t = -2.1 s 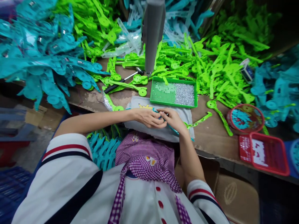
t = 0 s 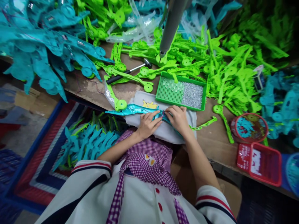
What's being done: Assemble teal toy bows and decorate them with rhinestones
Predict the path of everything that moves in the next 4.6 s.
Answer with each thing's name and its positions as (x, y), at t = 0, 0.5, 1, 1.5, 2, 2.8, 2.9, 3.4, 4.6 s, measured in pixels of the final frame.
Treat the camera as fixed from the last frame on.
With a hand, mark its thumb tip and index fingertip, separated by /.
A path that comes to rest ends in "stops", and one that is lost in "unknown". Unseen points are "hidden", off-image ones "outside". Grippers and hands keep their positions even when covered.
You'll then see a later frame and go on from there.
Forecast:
left hand: (160, 122)/(162, 118) (160, 121)/(162, 118) (160, 122)/(162, 119) (160, 117)/(164, 118) (160, 112)/(163, 112) (157, 111)/(159, 111) (158, 111)/(159, 111) (161, 114)/(159, 113) (160, 112)/(160, 113)

